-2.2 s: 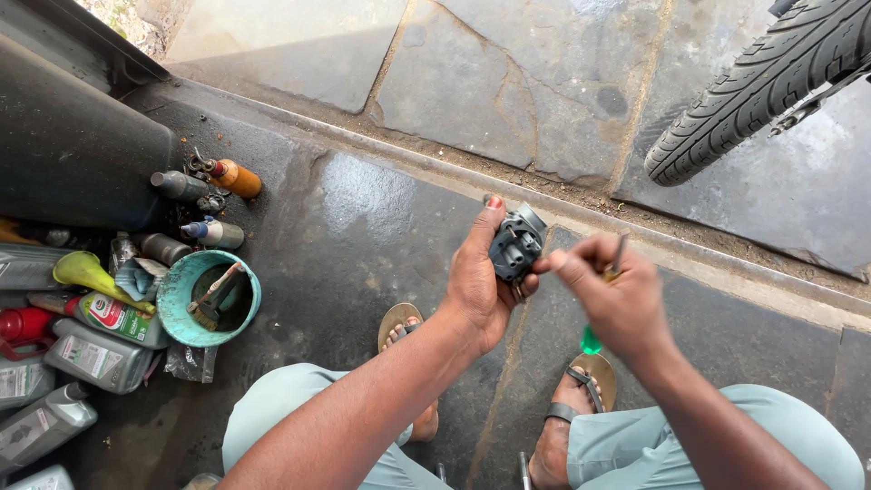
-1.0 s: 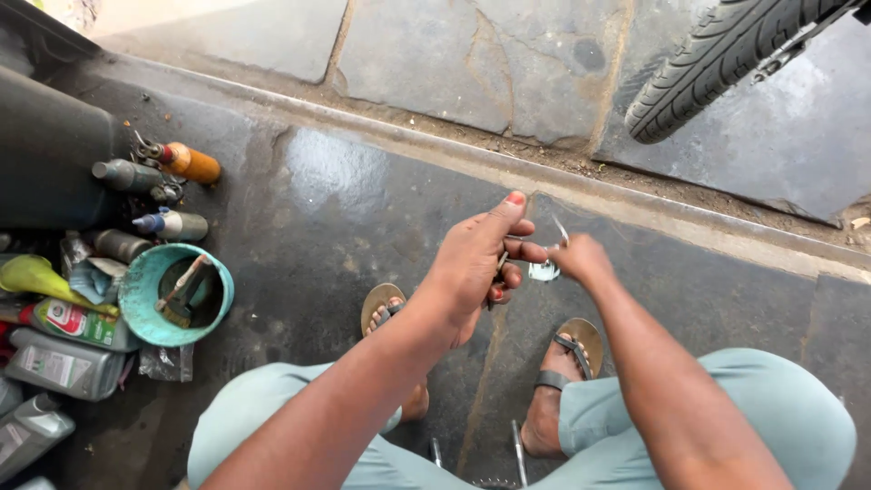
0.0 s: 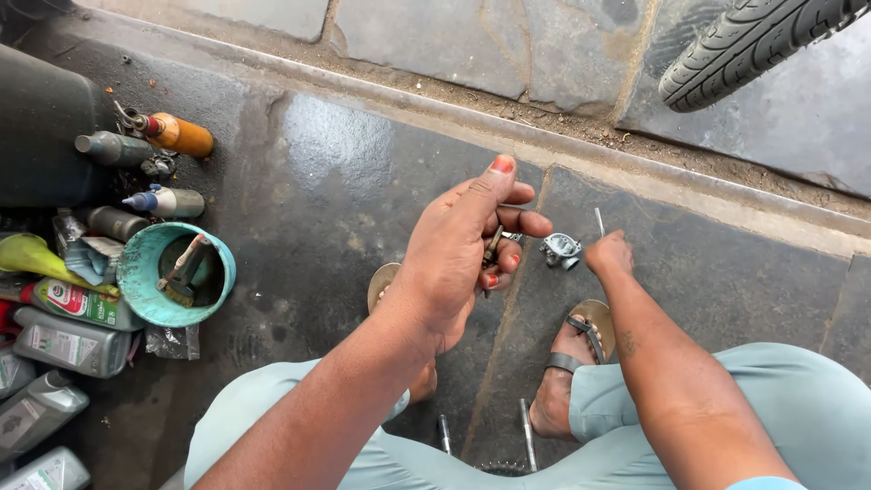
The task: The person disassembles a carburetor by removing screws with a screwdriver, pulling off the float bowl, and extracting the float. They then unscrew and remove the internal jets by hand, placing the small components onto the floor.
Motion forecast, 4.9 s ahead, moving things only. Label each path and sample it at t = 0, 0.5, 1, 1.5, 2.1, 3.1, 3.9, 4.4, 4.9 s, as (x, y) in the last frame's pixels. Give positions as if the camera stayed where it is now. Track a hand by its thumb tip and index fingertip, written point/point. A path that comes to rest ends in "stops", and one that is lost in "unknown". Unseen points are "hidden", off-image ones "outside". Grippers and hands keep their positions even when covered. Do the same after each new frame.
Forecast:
green and yellow screwdriver: (602, 231) (608, 223) (619, 260) stops
long brass jet: (494, 242) (488, 244) (475, 215) hidden hidden (491, 104) (538, 58) hidden hidden
left hand: (500, 162)/(525, 197) (489, 166)/(514, 194) (449, 152)/(481, 172) (490, 167)/(512, 190) (332, 174)/(296, 175) (429, 135)/(454, 129) (397, 96)/(401, 70) (435, 96)/(435, 66) (446, 97)/(442, 70)
right hand: (594, 242)/(615, 234) (613, 229)/(630, 218) (503, 203)/(493, 206) (529, 209)/(512, 205) (438, 332)/(448, 329) (518, 100)/(499, 119) (532, 84)/(528, 25) unknown

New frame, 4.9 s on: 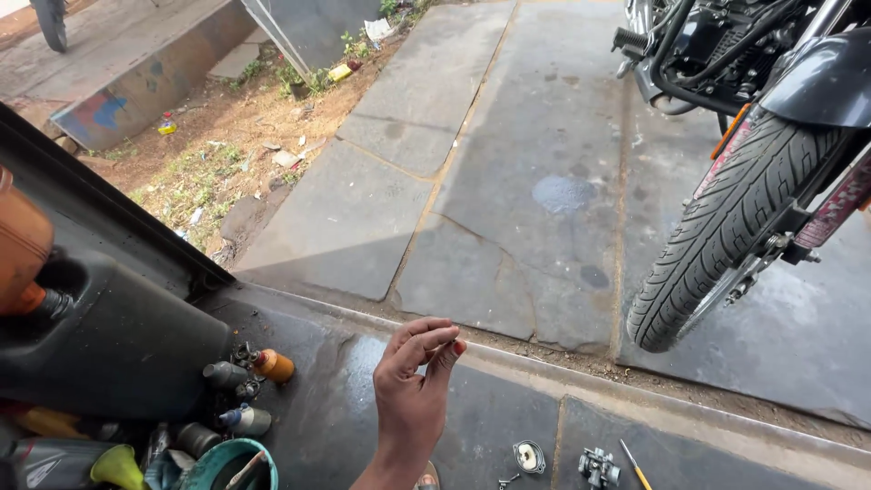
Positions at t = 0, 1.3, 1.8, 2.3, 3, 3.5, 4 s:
long brass jet: hidden hidden (535, 313) (546, 309) (558, 312) (568, 304) (569, 305)
small brass jet: hidden (454, 344) (454, 345) (454, 347) (453, 351) (497, 246) (518, 230)
left hand: (461, 345)/(459, 330) (456, 356)/(455, 342) (458, 357)/(456, 343) (457, 358)/(456, 346) (459, 363)/(456, 348) (531, 257)/(489, 253) (555, 241)/(509, 222)
right hand: (684, 477)/(695, 471) (520, 312)/(507, 294) (515, 332)/(545, 321) (516, 325)/(562, 318) (521, 328)/(573, 314) (536, 313)/(578, 308) (537, 314)/(580, 308)

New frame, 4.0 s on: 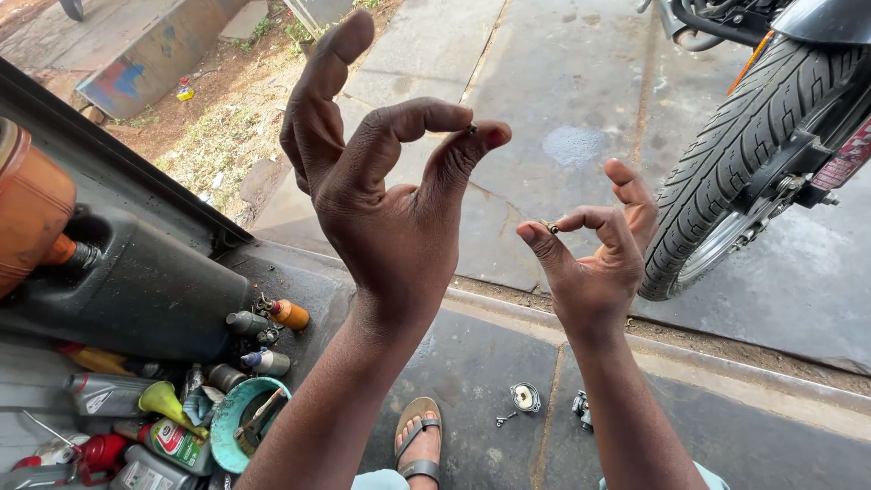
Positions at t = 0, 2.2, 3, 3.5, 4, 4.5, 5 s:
long brass jet: (550, 226) (556, 225) (526, 300) (511, 336) stops
small brass jet: (472, 128) hidden (434, 123) (434, 115) (438, 110) (420, 117) hidden
left hand: (508, 138)/(464, 120) (604, 401)/(587, 386) (469, 129)/(431, 118) (448, 128)/(417, 109) (451, 125)/(418, 113) (443, 130)/(400, 99) (442, 144)/(397, 108)
right hand: (519, 235)/(562, 229) (529, 229)/(563, 230) (499, 341)/(518, 329) (500, 346)/(515, 335) stops

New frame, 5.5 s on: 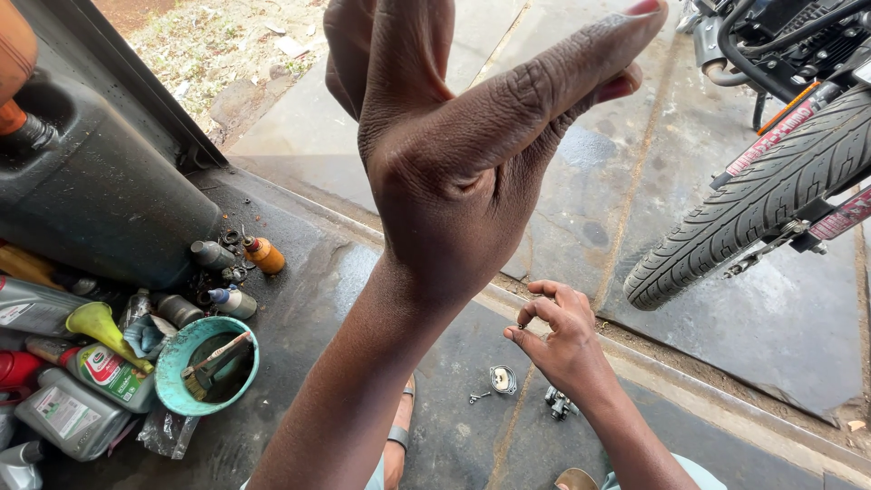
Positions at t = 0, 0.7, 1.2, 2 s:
small brass jet: hidden (625, 125) (586, 89) (530, 37)
left hand: (581, 125)/(610, 47) (657, 139)/(617, 100) (603, 107)/(597, 56) (539, 89)/(598, 40)

